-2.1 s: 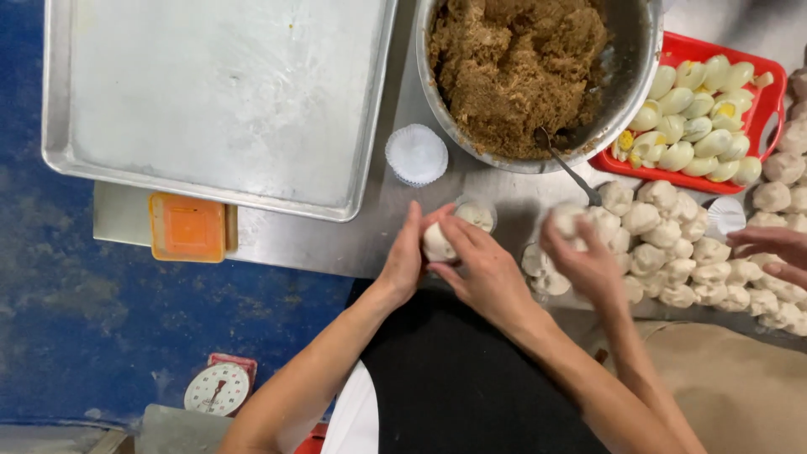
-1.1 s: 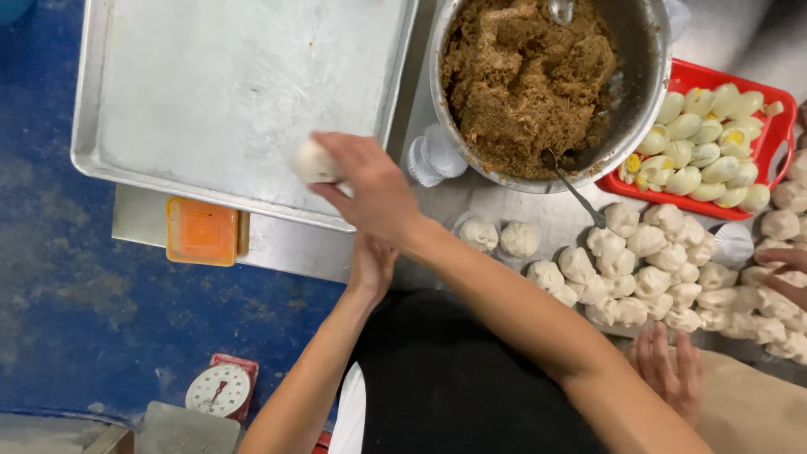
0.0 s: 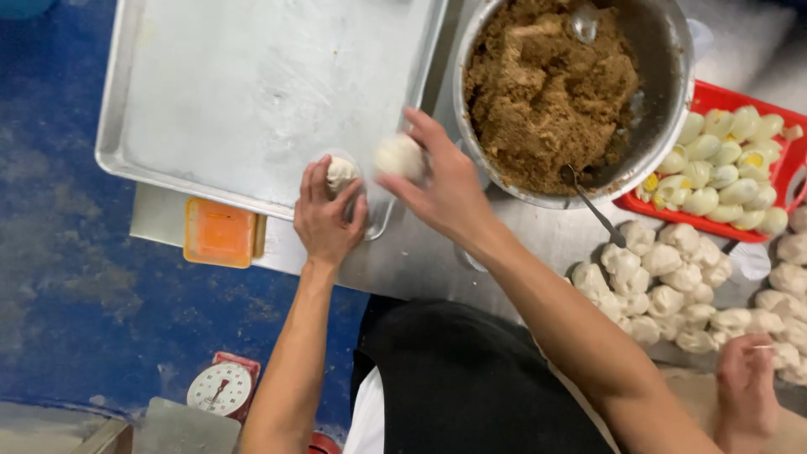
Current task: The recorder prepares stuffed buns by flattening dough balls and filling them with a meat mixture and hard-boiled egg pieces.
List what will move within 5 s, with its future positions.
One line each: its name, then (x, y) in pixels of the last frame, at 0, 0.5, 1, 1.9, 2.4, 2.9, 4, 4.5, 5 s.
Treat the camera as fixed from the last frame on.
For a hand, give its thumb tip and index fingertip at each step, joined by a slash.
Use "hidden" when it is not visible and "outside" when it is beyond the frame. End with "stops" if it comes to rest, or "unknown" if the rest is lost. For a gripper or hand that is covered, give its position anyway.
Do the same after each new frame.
pleated white bun: (340, 174) (330, 167) (356, 182) stops
pleated white bun: (398, 159) (368, 123) stops
piece of white dough: (588, 277) (588, 277) (587, 277) (636, 402) (611, 420) (552, 317) (531, 313) (502, 297) (521, 309)
left hand: (361, 199)/(360, 183) (347, 196)/(335, 166) (354, 172)/(327, 136) (481, 233)/(571, 167) (481, 203)/(528, 180) (461, 259)/(464, 256) (457, 254)/(462, 261) (447, 244)/(460, 244) (462, 262)/(480, 251)
right hand: (383, 180)/(409, 114) (433, 227)/(435, 202) (562, 282)/(576, 272) (613, 233)/(659, 144) (542, 302)/(565, 259) (532, 267)/(534, 256) (508, 258)/(513, 247) (512, 254)/(515, 250) (479, 301)/(495, 248)

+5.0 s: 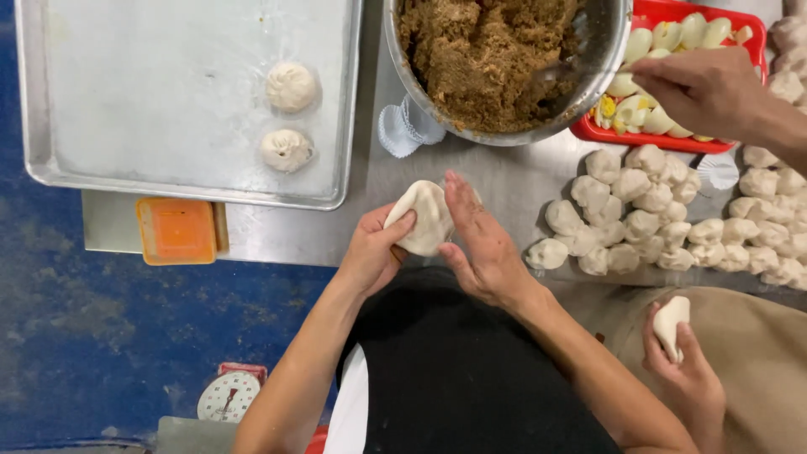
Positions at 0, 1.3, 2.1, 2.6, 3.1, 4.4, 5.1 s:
piece of white dough: (422, 217) (401, 221) (406, 162) (407, 161) (424, 135) (420, 159) (452, 137)
metal spoon: hidden hidden (471, 105) (460, 141) (463, 142) (507, 153) (471, 147)
left hand: (413, 214)/(430, 201) (399, 223)/(405, 203) (399, 154)/(410, 148) (398, 151)/(409, 141) (408, 117)/(423, 105) (406, 141)/(412, 129) (425, 122)/(446, 115)

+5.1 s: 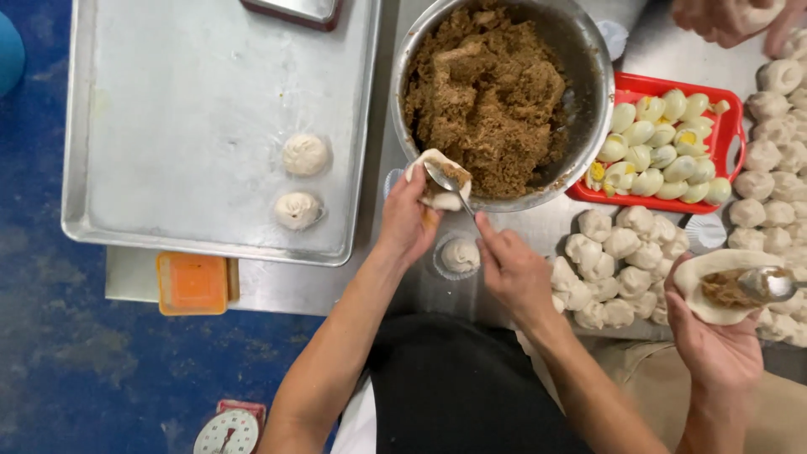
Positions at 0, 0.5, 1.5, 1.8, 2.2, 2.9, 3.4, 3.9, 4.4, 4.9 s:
piece of white dough: (440, 180) (429, 186) (431, 194) (432, 195) (431, 194) (421, 205) (436, 200) (432, 200) (434, 203) (499, 233)
metal spoon: (455, 190) (491, 191) (473, 197) (471, 199) (502, 193) (499, 198) (512, 189) (520, 191) stops
hard-boiled egg wedge: hidden hidden hidden hidden hidden hidden hidden hidden (655, 180) (507, 242)
left hand: (415, 168)/(434, 161) (439, 182)/(426, 163) (421, 181)/(426, 170) (423, 184)/(427, 170) (423, 191)/(430, 174) (426, 197)/(425, 178) (431, 200)/(438, 178) (419, 196)/(431, 181) (422, 199)/(434, 180) (488, 236)/(505, 204)
right hand: (486, 246)/(482, 215) (514, 244)/(513, 221) (505, 240)/(503, 218) (508, 244)/(507, 220) (525, 235)/(524, 213) (525, 236)/(520, 214) (526, 199)/(525, 183) (642, 176)/(660, 167) (649, 182)/(665, 178) (520, 250)/(524, 237)

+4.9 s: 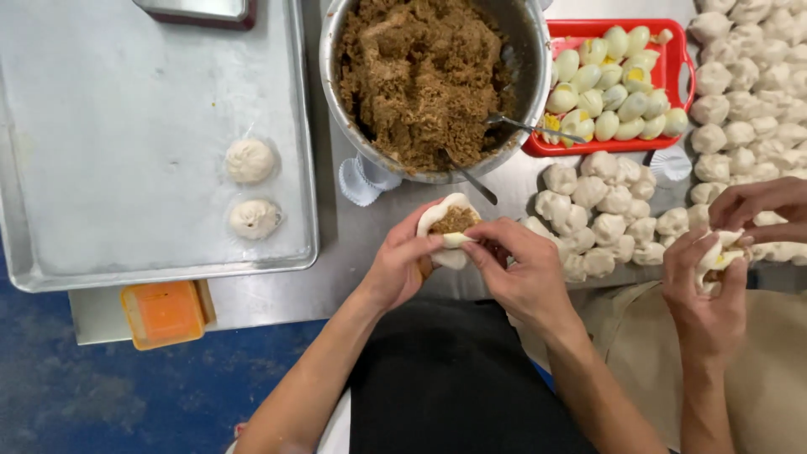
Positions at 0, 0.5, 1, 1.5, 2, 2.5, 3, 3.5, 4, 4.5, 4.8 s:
piece of white dough: (450, 230) (438, 246) (409, 228) (428, 233) (431, 236) (441, 252) (434, 257) (421, 237) (424, 230) (413, 231) (388, 263)
hard-boiled egg wedge: (456, 238) (441, 250) (409, 226) (434, 236) (436, 239) (447, 252) hidden hidden hidden hidden hidden
left hand: (438, 234)/(453, 199) (447, 255)/(446, 221) (411, 239)/(399, 199) (432, 249)/(427, 211) (431, 250)/(429, 212) (443, 262)/(449, 228) (424, 262)/(442, 234) (408, 248)/(400, 194) (411, 236)/(416, 206) (383, 241)/(405, 207) (374, 290)/(376, 232)
right hand: (470, 245)/(472, 231) (469, 251)/(472, 237) (463, 254)/(464, 238) (459, 241)/(455, 226) (464, 246)/(460, 222) (474, 261)/(471, 239) (455, 267)/(449, 248) (445, 252)/(442, 228) (437, 249)/(436, 227) (431, 251)/(432, 223) (420, 269)/(412, 246)

